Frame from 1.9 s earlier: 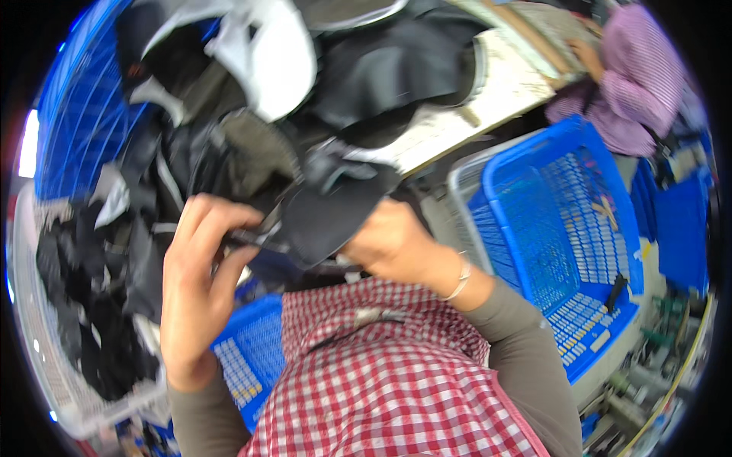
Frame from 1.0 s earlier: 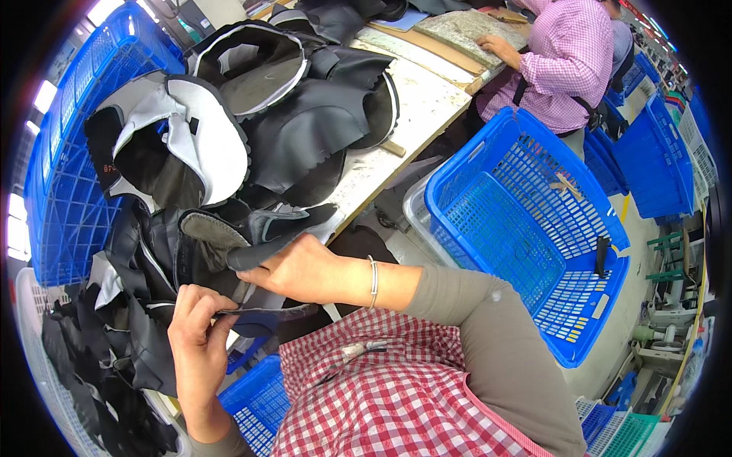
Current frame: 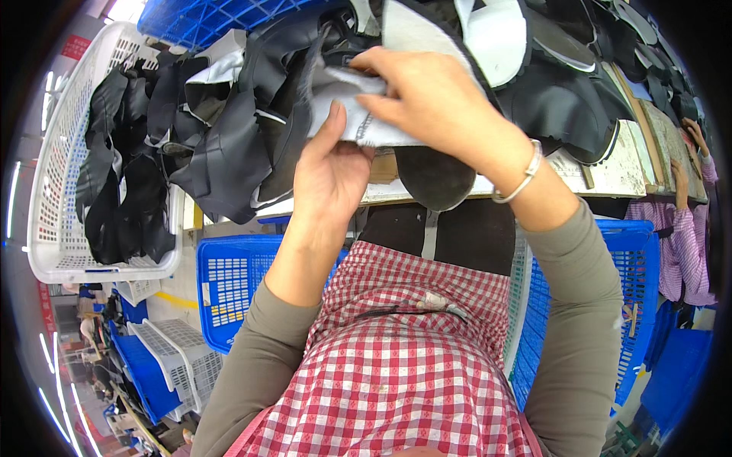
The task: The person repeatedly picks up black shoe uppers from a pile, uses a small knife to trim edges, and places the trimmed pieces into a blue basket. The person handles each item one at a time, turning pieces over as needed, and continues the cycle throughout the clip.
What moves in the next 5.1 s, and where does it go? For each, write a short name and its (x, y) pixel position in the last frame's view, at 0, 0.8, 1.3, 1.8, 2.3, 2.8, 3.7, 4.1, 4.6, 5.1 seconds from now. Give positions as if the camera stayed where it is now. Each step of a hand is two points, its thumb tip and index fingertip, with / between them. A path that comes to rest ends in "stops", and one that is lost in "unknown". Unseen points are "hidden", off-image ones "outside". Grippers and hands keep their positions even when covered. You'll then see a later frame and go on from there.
black shoe upper with grey and white lining: (383, 103) (391, 108) (400, 106) (399, 112) (423, 98) (417, 98) (404, 92) (379, 109) (393, 101) (396, 97)
left hand: (332, 109)/(339, 93) (379, 108)/(363, 85) (384, 94)/(368, 69) (386, 97)/(370, 73) (411, 69)/(389, 51) (396, 71)/(381, 59) (384, 83)/(369, 65) (355, 85)/(355, 74) (379, 77)/(372, 65) (397, 82)/(385, 66)
right hand: (366, 95)/(364, 69) (411, 74)/(414, 66) (410, 75)/(414, 61) (424, 60)/(421, 53) (431, 52)/(425, 42) (435, 69)/(436, 69) (420, 80)/(430, 77) (463, 62)/(469, 59) (492, 85)/(470, 43) (417, 78)/(419, 61)

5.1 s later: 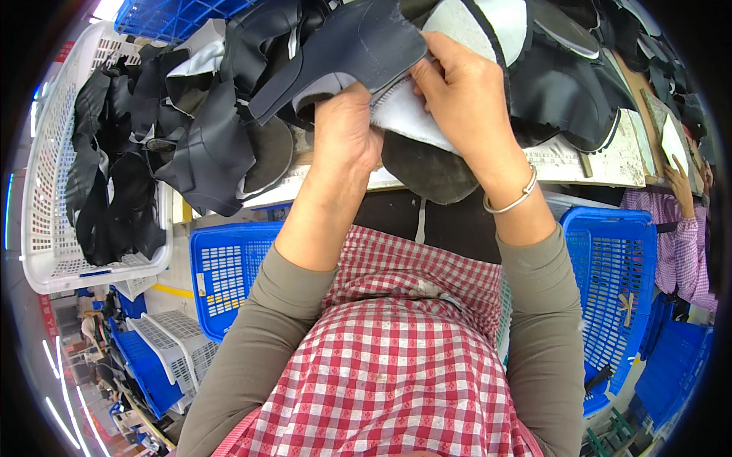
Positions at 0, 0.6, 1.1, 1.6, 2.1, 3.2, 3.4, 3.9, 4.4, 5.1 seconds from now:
black shoe upper with grey and white lining: (383, 80) (390, 94) (372, 164) (377, 258) (355, 268) (345, 288) (341, 281) (345, 267) (356, 116) (380, 90)
left hand: (384, 64)/(371, 47) (393, 105)/(385, 96) (306, 178)/(296, 122) (333, 295)/(334, 302) (330, 316)/(328, 307) (331, 337)/(329, 317) (332, 321)/(326, 308) (319, 305)/(327, 301) (395, 277)/(427, 253) (357, 215)/(377, 189)
right hand: (405, 59)/(408, 41) (410, 64)/(401, 53) (393, 130)/(383, 114) (408, 290)/(397, 277) (389, 276)/(369, 272) (384, 317)/(371, 311) (389, 325)/(370, 313) (371, 305)/(365, 294) (408, 84)/(405, 88) (413, 126)/(405, 126)

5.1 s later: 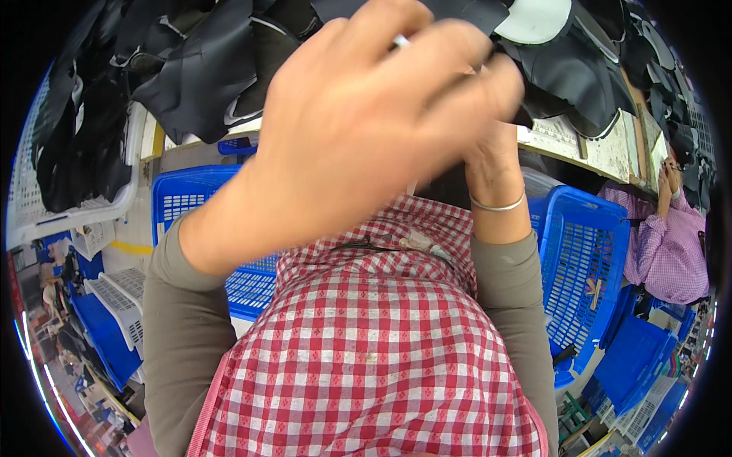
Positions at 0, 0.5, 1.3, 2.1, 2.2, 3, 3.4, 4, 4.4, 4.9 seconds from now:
black shoe upper with grey and white lining: (440, 23) (419, 82) (404, 99) (406, 189) (403, 191) (393, 203) (397, 201) (397, 200) (399, 199) (379, 211)
left hand: (418, 113)/(459, 83) (394, 122)/(411, 114) (373, 133)/(380, 124) (374, 210)/(381, 192) (370, 205)/(372, 188) (394, 218)/(403, 209) (389, 216)/(399, 203) (386, 223)/(398, 210) (394, 215)/(395, 210) (378, 196)/(376, 189)
right hand: (464, 59)/(453, 59) (462, 106)/(458, 96) (441, 120)/(436, 125) (432, 218)/(423, 209) (431, 221)/(422, 212) (410, 225)/(424, 217) (410, 218)/(427, 221) (407, 216)/(422, 223) (404, 221)/(429, 220) (389, 209)/(406, 200)

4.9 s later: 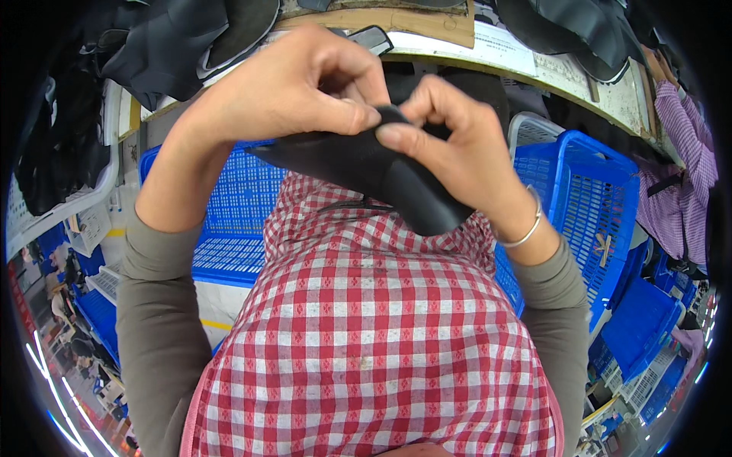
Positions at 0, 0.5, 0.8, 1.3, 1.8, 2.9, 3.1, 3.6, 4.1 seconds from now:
black shoe upper with grey and white lining: (377, 149) (397, 159) (397, 151) (403, 146) (396, 145) (391, 138) (390, 143) (380, 144) (373, 151)
left hand: (375, 129)/(372, 121) (372, 153)/(390, 132) (379, 129)/(392, 114) (397, 132)/(398, 127) (379, 124)/(388, 113) (366, 115)/(344, 78) (363, 121)/(349, 83) (357, 125)/(336, 89) (362, 127)/(347, 91)
right hand: (390, 146)/(411, 134) (426, 174)/(426, 155) (419, 162)/(425, 146) (419, 155)/(430, 140) (405, 152)/(414, 139) (418, 126)/(428, 118) (415, 140)/(423, 128) (379, 128)/(376, 110) (382, 136)/(376, 119)

